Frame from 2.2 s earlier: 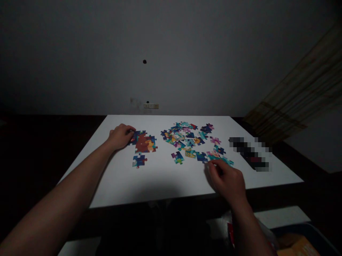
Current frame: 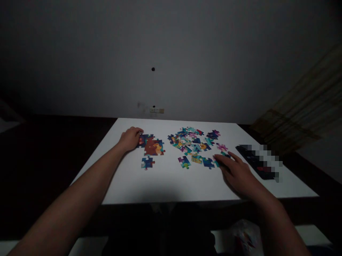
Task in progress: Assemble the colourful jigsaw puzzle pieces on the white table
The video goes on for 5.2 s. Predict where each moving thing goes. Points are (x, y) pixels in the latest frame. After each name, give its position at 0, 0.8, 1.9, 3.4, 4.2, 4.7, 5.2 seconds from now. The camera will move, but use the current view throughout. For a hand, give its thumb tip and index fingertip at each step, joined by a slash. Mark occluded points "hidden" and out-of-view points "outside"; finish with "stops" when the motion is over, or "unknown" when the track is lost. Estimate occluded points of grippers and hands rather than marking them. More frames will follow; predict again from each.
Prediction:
dark blue puzzle piece: (212, 135) (212, 135) (212, 135) (212, 135) (203, 130) (167, 136) (167, 139)
right hand: (223, 167)/(216, 157) (218, 158)/(213, 152) (226, 150)/(223, 150) (232, 148)/(227, 150) (207, 132)/(205, 129) (173, 137)/(168, 131) (171, 140)/(170, 132)

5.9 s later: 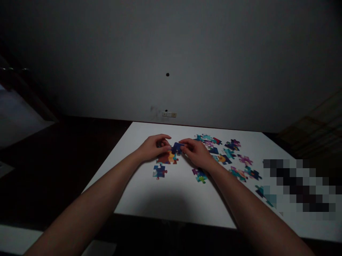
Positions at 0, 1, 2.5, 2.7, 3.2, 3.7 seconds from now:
dark blue puzzle piece: (177, 148) (154, 137) stops
left hand: (170, 148)/(172, 140) (151, 135)/(151, 134) (154, 137)/(153, 137) (156, 137)/(154, 137) (154, 137)/(153, 137) (151, 137)/(155, 135)
right hand: (183, 147)/(179, 144) (183, 151)/(179, 141) (182, 154)/(176, 153) stops

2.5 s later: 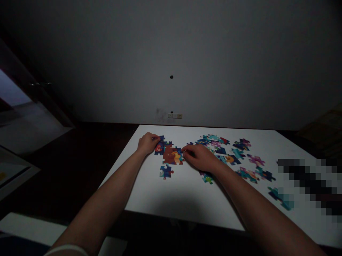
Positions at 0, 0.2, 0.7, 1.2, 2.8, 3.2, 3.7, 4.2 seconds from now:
blue and green puzzle piece: hidden hidden hidden hidden hidden (222, 147) (201, 137) (201, 140)
right hand: (187, 155)/(181, 153) (186, 155)/(181, 154) (186, 155)/(181, 154) (187, 155)/(182, 154) (208, 147)/(203, 141) (225, 154)/(220, 142) (206, 140)/(204, 138) (208, 137)/(203, 135)

